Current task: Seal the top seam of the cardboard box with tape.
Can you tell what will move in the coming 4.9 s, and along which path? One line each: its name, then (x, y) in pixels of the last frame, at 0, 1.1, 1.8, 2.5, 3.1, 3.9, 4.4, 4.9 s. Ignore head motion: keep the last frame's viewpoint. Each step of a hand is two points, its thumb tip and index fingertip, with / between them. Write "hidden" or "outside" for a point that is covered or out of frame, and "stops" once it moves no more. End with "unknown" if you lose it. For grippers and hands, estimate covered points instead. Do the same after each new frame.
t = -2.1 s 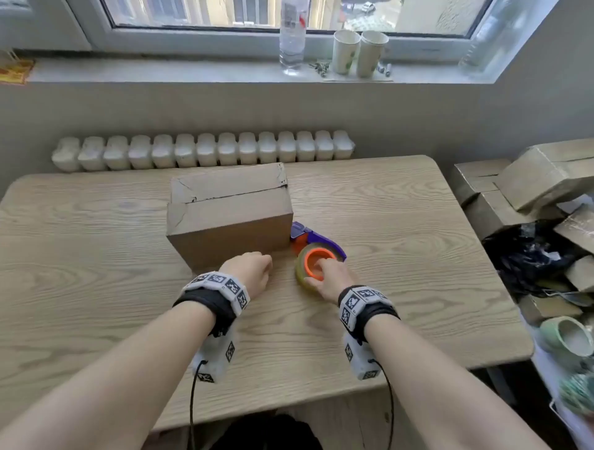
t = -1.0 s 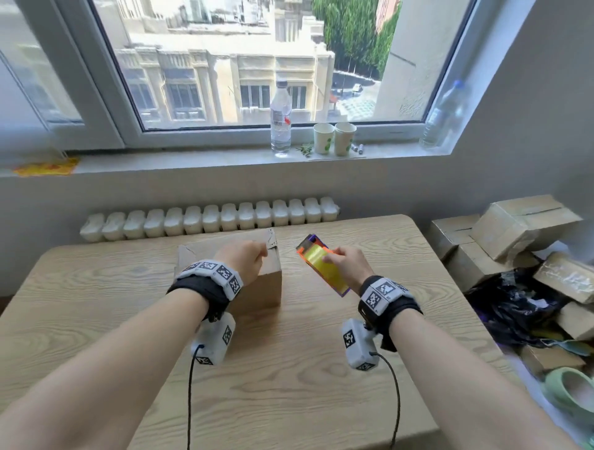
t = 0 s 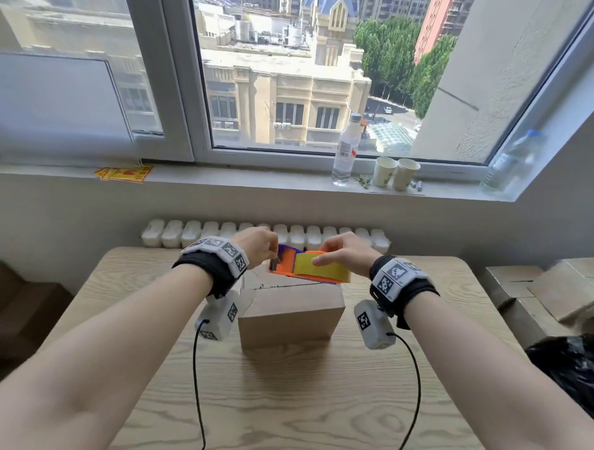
orange and purple tape dispenser with tape roll: (311, 264) (356, 257) (390, 271) (378, 288) (369, 287) (363, 296) (362, 298) (362, 300)
left hand: (276, 253)/(274, 253) (260, 243)/(262, 246) (256, 254)/(256, 258) (235, 284)/(235, 287) (235, 288)/(233, 289) (239, 288)/(236, 278) (238, 280)/(237, 265) (282, 305)/(261, 278)
right hand: (311, 262)/(319, 264) (337, 236)/(351, 246) (366, 251)/(381, 259) (351, 268)/(372, 272) (343, 271)/(367, 272) (340, 275)/(362, 285) stops

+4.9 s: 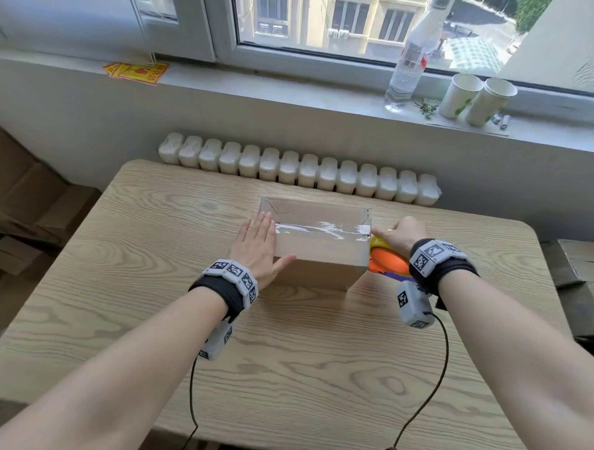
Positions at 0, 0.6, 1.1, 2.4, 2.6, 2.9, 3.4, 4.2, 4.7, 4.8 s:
orange and purple tape dispenser with tape roll: (389, 260) (388, 261) (387, 265) (442, 295) (443, 294) (455, 290) (474, 307) (477, 307) (446, 282) (448, 284)
left hand: (293, 252)/(274, 218) (309, 251)/(297, 218) (351, 265)/(345, 227) (363, 272)/(372, 235) (360, 271)/(372, 235) (358, 270)/(378, 236) stops
right hand: (370, 228)/(392, 246) (373, 230)/(396, 248) (375, 233)/(391, 250) (420, 260)/(440, 275) (433, 266)/(441, 270) (438, 264)/(446, 275) (464, 271)/(482, 290) (465, 267)/(498, 292) (455, 249)/(477, 272) (457, 254)/(475, 274)

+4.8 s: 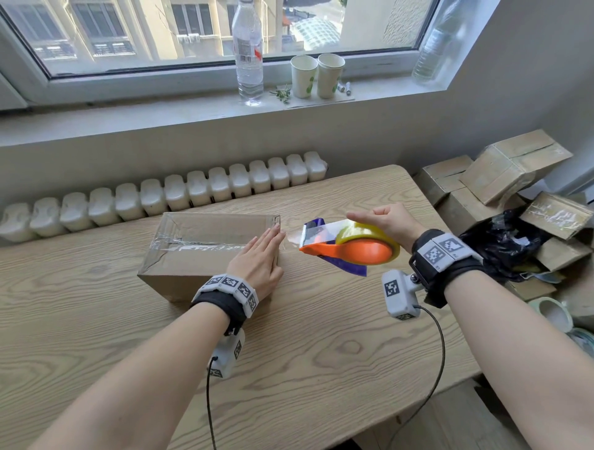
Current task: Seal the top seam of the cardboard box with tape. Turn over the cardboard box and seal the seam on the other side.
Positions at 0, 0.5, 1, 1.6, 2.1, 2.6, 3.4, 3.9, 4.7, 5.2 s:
orange and purple tape dispenser with tape roll: (351, 244) (347, 245) (335, 242) (340, 227) (351, 247) (341, 269) (317, 277) (316, 287) (310, 308) (310, 308)
left hand: (279, 263)/(284, 227) (279, 263)/(286, 226) (280, 262)/(287, 227) (281, 266)/(286, 245) (280, 261)/(279, 249) (283, 255)/(285, 226) (255, 259)/(241, 230) (214, 257)/(199, 232) (215, 264)/(160, 232) (238, 293)/(224, 256)
right hand: (347, 216)/(366, 226) (342, 218)/(355, 232) (333, 220)/(353, 230) (338, 206)/(355, 221) (347, 224)/(366, 238) (333, 249)/(359, 259) (312, 294)/(326, 290) (309, 317)/(316, 304) (273, 271)/(246, 243) (254, 279)/(254, 244)

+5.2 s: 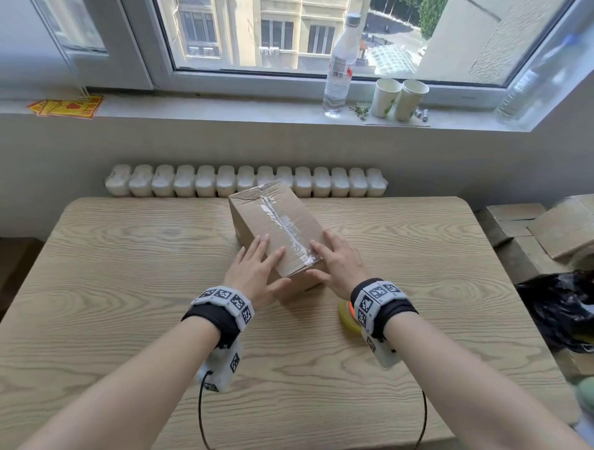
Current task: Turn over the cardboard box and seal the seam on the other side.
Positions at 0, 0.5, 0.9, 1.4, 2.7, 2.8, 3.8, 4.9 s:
orange and purple tape dispenser with tape roll: (350, 313) (359, 292) (362, 285) (353, 218) (374, 224) (384, 242) (351, 270) (377, 272)
left hand: (292, 278)/(284, 242) (272, 269)/(282, 243) (265, 260)/(278, 237) (305, 192)/(325, 178) (268, 218)/(267, 212) (263, 230)/(262, 226) (257, 261)/(247, 264) (312, 289)/(314, 257)
right hand: (307, 270)/(312, 238) (333, 298)/(355, 286) (350, 302)/(358, 302) (356, 213)/(366, 218) (353, 205)/(379, 216) (353, 220)/(383, 229) (326, 251)/(354, 253) (354, 252)/(378, 255)

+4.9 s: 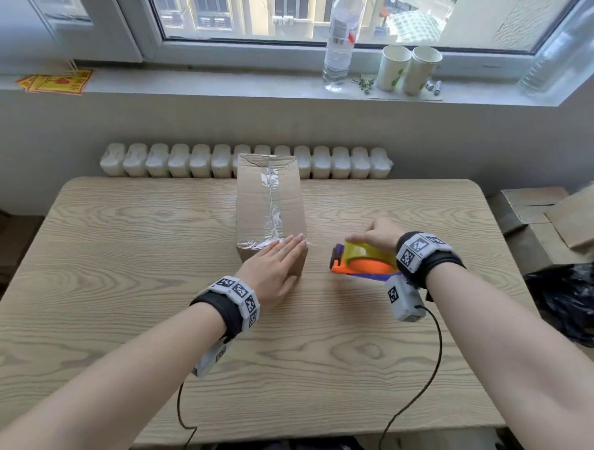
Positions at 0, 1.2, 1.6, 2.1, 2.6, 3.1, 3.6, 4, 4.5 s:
orange and purple tape dispenser with tape roll: (365, 261) (389, 267) (411, 280) (372, 262) (363, 255) (365, 239) (349, 277) (321, 280) (325, 289)
left hand: (297, 276)/(302, 243) (304, 270)/(311, 234) (302, 272)/(314, 235) (305, 270)/(316, 233) (304, 271)/(315, 235) (305, 275)/(314, 236) (273, 254)/(275, 222) (248, 259)/(247, 226) (247, 253)/(242, 223)
right hand: (345, 239)/(370, 242) (370, 230)/(386, 241) (379, 239)/(408, 251) (369, 230)/(397, 247) (364, 226)/(383, 245) (373, 217)/(378, 230) (350, 265)/(364, 277) (320, 291)/(336, 292) (318, 315)/(330, 308)

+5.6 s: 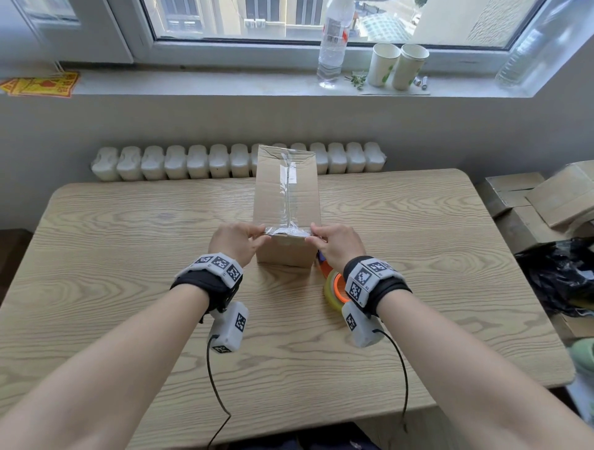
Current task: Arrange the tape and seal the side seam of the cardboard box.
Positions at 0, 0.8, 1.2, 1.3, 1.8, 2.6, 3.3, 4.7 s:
brown cardboard box: (288, 206) (288, 206) (288, 206) (288, 206) (288, 206) (268, 214) (252, 230) (279, 212)
left hand: (267, 234)/(264, 226) (263, 231)/(261, 230) (263, 230)/(260, 232) (263, 229)/(260, 229) (262, 231)/(263, 230) (251, 248)/(263, 239) (232, 231)/(231, 208) (263, 243)/(259, 222)
right hand: (308, 234)/(310, 227) (317, 235)/(313, 229) (304, 248)/(298, 217) (306, 240)/(290, 218) (293, 242)/(278, 229) (280, 251)/(290, 209) (306, 243)/(277, 216) (319, 242)/(317, 221)

